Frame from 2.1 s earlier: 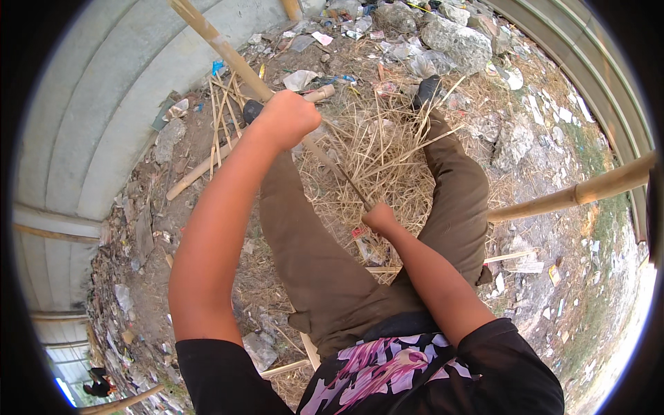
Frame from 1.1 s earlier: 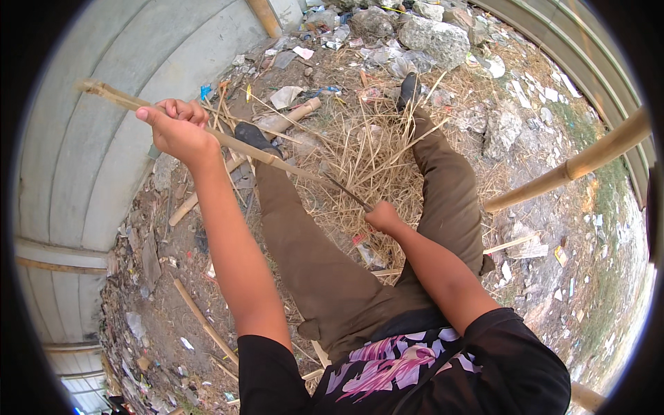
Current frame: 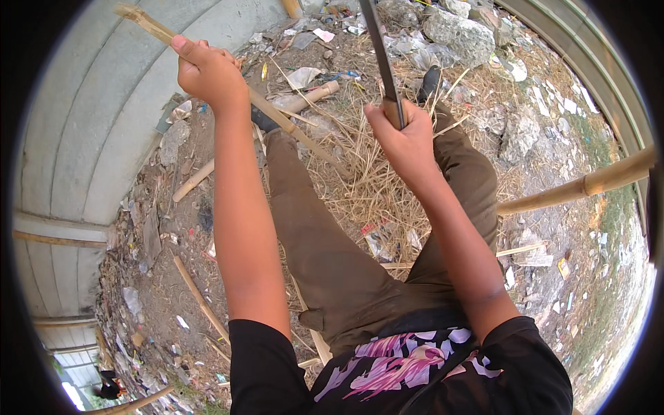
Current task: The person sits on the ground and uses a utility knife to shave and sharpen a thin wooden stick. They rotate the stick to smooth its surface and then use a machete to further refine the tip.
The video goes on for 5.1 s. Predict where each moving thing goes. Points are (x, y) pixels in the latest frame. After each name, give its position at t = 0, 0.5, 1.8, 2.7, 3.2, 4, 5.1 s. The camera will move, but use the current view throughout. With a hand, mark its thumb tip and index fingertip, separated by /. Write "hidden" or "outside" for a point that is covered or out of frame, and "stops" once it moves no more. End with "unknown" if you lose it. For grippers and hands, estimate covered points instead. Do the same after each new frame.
long thin bamboo strip: (257, 102) (251, 94) (190, 143) (221, 153) (240, 120) (278, 103) (254, 105)
machete with wooden handle: (385, 71) (368, 185) (375, 192) (362, 212) (367, 198) (364, 200) (366, 133)
left hand: (170, 41)/(210, 54) (168, 41)/(209, 51) (109, 87)/(116, 110) (141, 118)/(175, 121) (157, 75)/(192, 83) (205, 21)/(234, 41) (185, 17)/(214, 40)
right hand: (371, 117)/(382, 136) (370, 210)/(374, 217) (375, 218)/(378, 222) (367, 230)/(371, 229) (363, 202)/(367, 207) (365, 227)/(365, 230) (367, 185)/(373, 196)

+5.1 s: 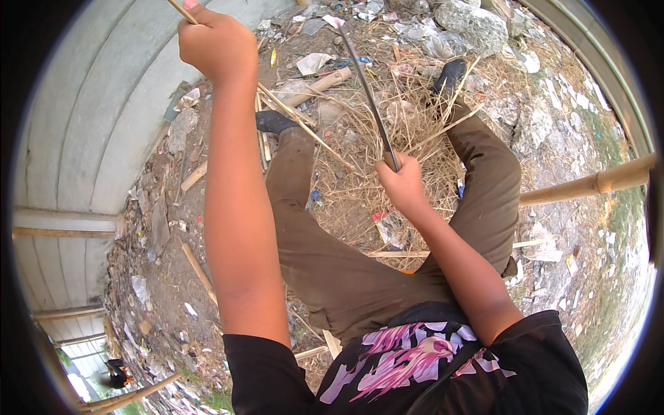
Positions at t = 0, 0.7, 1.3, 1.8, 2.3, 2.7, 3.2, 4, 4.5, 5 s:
long thin bamboo strip: (264, 90) (247, 110) (183, 56) (241, 109) (198, 177) (225, 224) (251, 242) (252, 263) (282, 278) (289, 221)
machete with wooden handle: (378, 119) (344, 159) (332, 160) (393, 178) (387, 151) stops
blue utility knife: (461, 190) (461, 190) (461, 190) (461, 190) (461, 190) (461, 190) (461, 190) (462, 199) (502, 203) (522, 159)
left hand: (190, 4)/(220, 27) (176, 39)/(205, 53) (182, 38)/(212, 53) (168, 49)/(199, 64) (57, 193)/(82, 204) (86, 331)/(105, 329) (106, 332)/(125, 329) (121, 347)/(140, 345) (173, 358)/(189, 354) (191, 348)/(208, 338)
right hand: (379, 173)/(384, 183) (384, 213)/(400, 211) (388, 222)/(408, 217) (388, 188)/(398, 195) (503, 156)/(500, 164) (465, 255)/(470, 249) (452, 253)/(456, 243) (461, 216)/(470, 210) (494, 207)/(495, 204) (513, 151)/(515, 141)

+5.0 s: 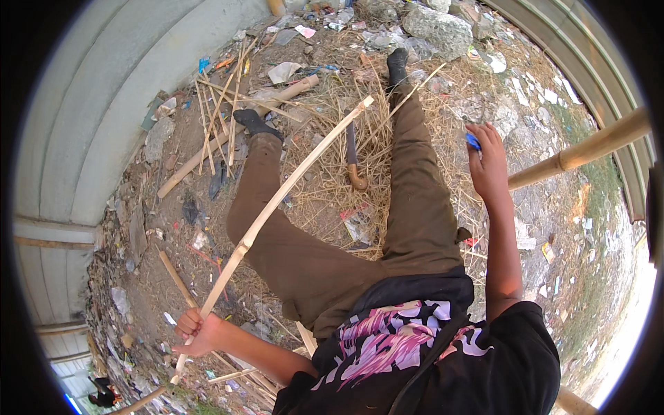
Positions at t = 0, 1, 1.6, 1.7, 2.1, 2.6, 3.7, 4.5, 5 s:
long thin bamboo strip: (259, 221) (335, 143) (297, 137) (272, 153) (268, 142) (254, 120) (344, 168) (370, 183) (368, 191)
blue utility knife: (473, 141) (412, 104) (407, 113) (400, 134) (410, 162) (435, 321) (418, 150) (389, 236) (427, 123)
left hand: (170, 349)/(186, 338) (267, 306)/(271, 304) (286, 187)/(306, 196) (269, 177)/(293, 184) (266, 165)/(290, 179) (243, 140)/(267, 151) (338, 214)/(337, 208) (353, 244)/(364, 249) (354, 250)/(368, 261)
right hand: (469, 139)/(472, 130) (378, 91)/(360, 103) (380, 85)/(352, 104) (375, 114)/(354, 134) (376, 143)/(374, 178) (394, 275)/(413, 284) (411, 145)/(402, 150) (379, 246)/(394, 221) (436, 134)/(440, 144)

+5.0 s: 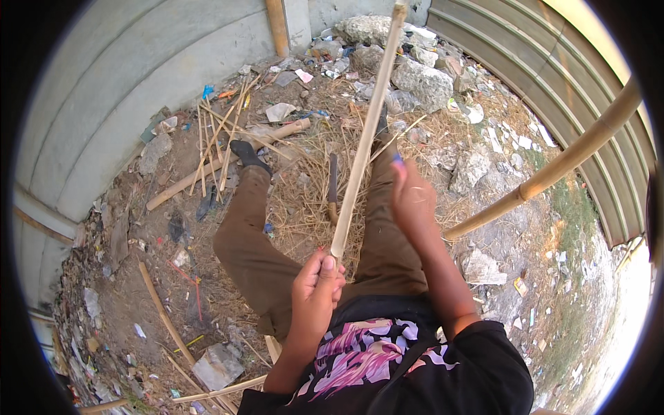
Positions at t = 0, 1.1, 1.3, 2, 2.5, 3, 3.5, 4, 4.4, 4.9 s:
long thin bamboo strip: (345, 213) (346, 201) (346, 208) (341, 208) (348, 214) (365, 207) (369, 206) (354, 218) (356, 227) (354, 226)
blue utility knife: (398, 161) (360, 250) (357, 249) (371, 188) (363, 208) (415, 115) (446, 90) (388, 190) (368, 243) (381, 202)
left hand: (331, 261)/(342, 273) (329, 245)/(341, 257) (328, 249)/(339, 260) (327, 251)/(338, 266) (330, 252)/(340, 266) (338, 261)/(348, 279) (332, 274)/(339, 289) (328, 267)/(340, 252) (342, 270)/(339, 246) (344, 271)/(341, 244)
right hand: (405, 170)/(410, 181) (355, 255)/(373, 236) (350, 263)/(367, 247) (362, 194)/(385, 179) (354, 217)/(374, 204) (409, 120)/(424, 123) (450, 75)/(446, 102) (384, 199)/(402, 197) (362, 255)/(386, 243) (378, 206)/(403, 202)

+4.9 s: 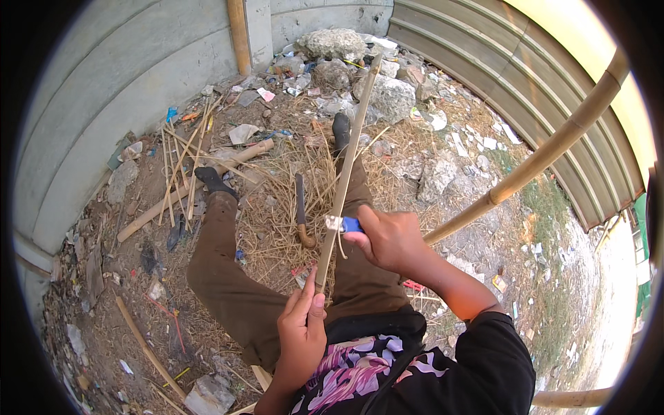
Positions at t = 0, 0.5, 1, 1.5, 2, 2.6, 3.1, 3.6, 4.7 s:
long thin bamboo strip: (327, 251) (361, 240) (341, 248) (365, 257) (362, 258) (353, 256) (364, 250) (360, 248) (347, 259)
blue utility knife: (352, 224) (432, 142) (349, 274) (421, 146) (377, 245) (364, 275) (416, 160) (432, 166) (381, 210)
left hand: (322, 297)/(315, 271) (335, 307)/(333, 285) (329, 299)/(328, 289) (343, 316)/(342, 305) (342, 309)/(343, 293) (338, 309)/(339, 290) (343, 312)/(344, 294) (336, 309)/(343, 295) (336, 314)/(337, 297)
right hand: (349, 229)/(373, 222) (435, 122)/(435, 145) (346, 284)/(363, 271) (419, 153)/(423, 164) (373, 248)/(377, 247) (356, 285)/(380, 269) (414, 165)/(423, 170) (433, 139)/(438, 165) (379, 218)/(391, 217)

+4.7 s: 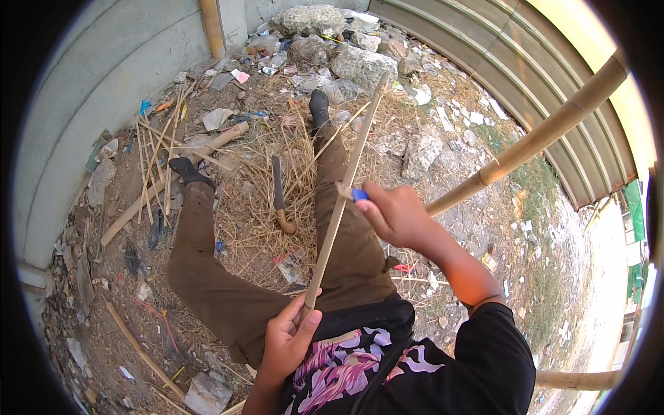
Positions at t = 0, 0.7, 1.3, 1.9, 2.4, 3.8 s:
long thin bamboo strip: (326, 251) (331, 246) (327, 240) (322, 233) (310, 241) (294, 222)
blue utility knife: (360, 196) (373, 183) (334, 275) (336, 249) (333, 214) (306, 242)
left hand: (316, 312)/(318, 292) (318, 308)/(318, 285) (315, 302)/(315, 280) (310, 301)/(309, 278) (306, 300)/(308, 278) (283, 279)/(306, 266)
right hand: (358, 206)/(372, 202) (358, 203)/(379, 203) (331, 286)/(352, 269) (329, 263)/(352, 245) (330, 217)/(351, 208) (299, 256)/(328, 233)

